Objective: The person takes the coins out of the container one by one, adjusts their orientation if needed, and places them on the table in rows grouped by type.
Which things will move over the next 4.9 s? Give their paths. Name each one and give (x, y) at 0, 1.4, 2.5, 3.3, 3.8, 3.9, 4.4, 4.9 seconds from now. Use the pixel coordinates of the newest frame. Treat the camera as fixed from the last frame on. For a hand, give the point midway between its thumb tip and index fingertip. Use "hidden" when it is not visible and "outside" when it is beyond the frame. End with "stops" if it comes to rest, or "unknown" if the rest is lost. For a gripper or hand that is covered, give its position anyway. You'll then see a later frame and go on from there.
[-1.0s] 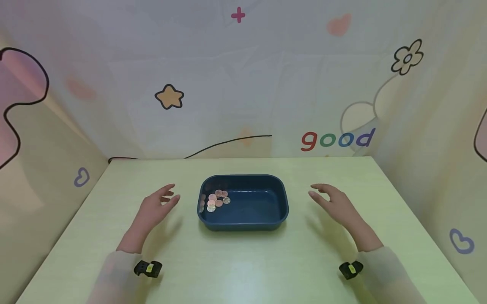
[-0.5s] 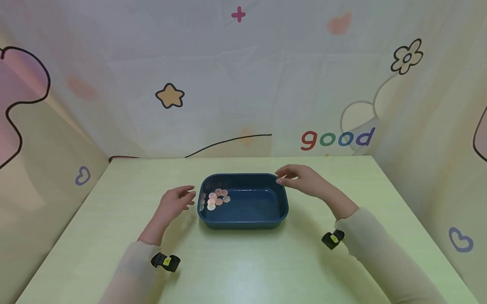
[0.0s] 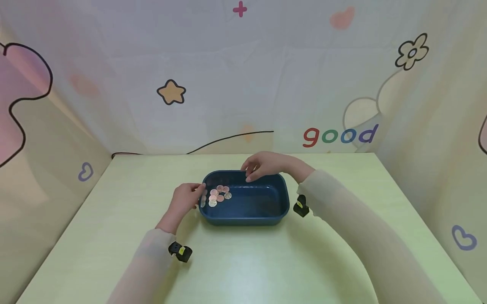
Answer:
gold coin: (228, 196) (228, 196) (228, 198) (232, 195) (229, 186) (230, 185) (250, 183) (274, 179)
right hand: (247, 174) (232, 188) (231, 194) (235, 189) (234, 182) (235, 181) (253, 180) (276, 176)

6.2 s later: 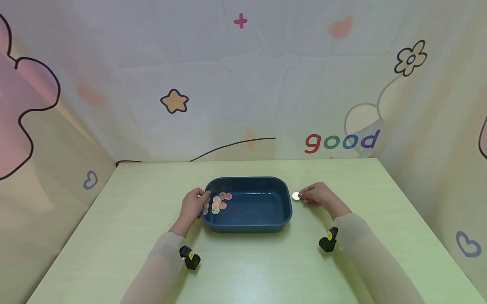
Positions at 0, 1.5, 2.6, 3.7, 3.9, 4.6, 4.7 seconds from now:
right hand: (297, 193) (298, 195) (281, 158) (233, 196) (233, 198) (226, 202) (226, 201)

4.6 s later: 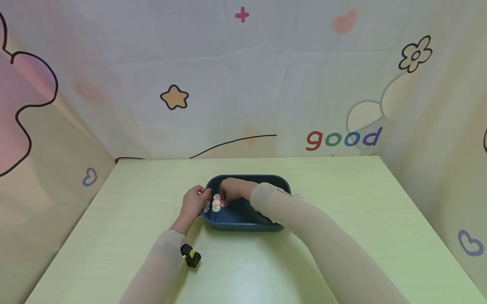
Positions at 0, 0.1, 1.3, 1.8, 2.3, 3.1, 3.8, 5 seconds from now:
copper coin: (224, 204) (224, 204) (223, 206) (224, 202) (238, 184) (291, 189) (308, 212) (303, 216)
right hand: (227, 199) (226, 199) (227, 200) (229, 196) (241, 181) (290, 186) (306, 206) (304, 211)

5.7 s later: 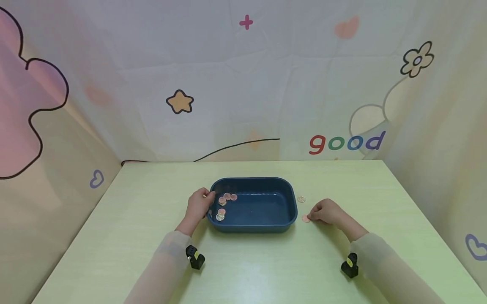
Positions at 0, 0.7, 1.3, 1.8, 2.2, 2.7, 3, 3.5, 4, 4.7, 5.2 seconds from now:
copper coin: (221, 212) (221, 212) (221, 212) (221, 212) (221, 212) (221, 212) (221, 212) (223, 212) (228, 206) (258, 185) (293, 193)
right hand: (308, 214) (291, 172) (248, 180) (233, 196) (227, 203) (224, 205) (226, 206) (229, 207) (232, 200) (261, 182) (293, 189)

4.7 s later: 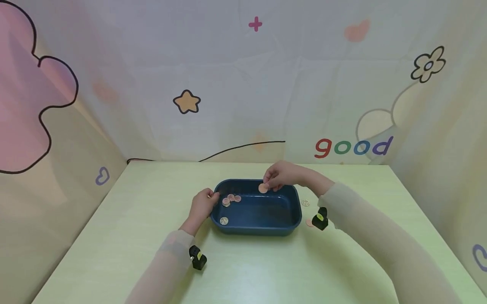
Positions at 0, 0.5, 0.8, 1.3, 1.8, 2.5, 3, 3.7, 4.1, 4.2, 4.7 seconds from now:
copper coin: (263, 187) (298, 196) (314, 207) (330, 218) (330, 222) stops
right hand: (266, 184) (298, 192) (313, 202) (328, 212) (329, 217) (328, 217) (327, 218) (326, 215) (323, 205) (319, 196) (277, 179)

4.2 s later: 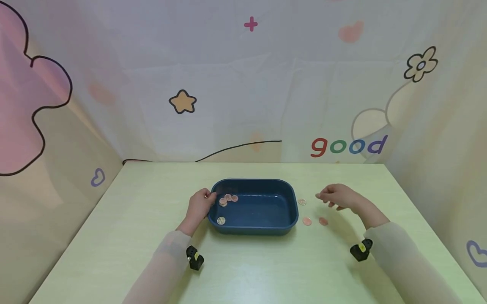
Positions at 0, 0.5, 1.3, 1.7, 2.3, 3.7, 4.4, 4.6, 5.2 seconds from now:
gold coin: (221, 220) (221, 220) (221, 220) (221, 220) (221, 218) (249, 185) (304, 187) (310, 193) (317, 201)
right hand: (315, 195) (273, 179) (234, 204) (226, 209) (226, 212) (252, 182) (304, 185) (310, 190) (317, 198)

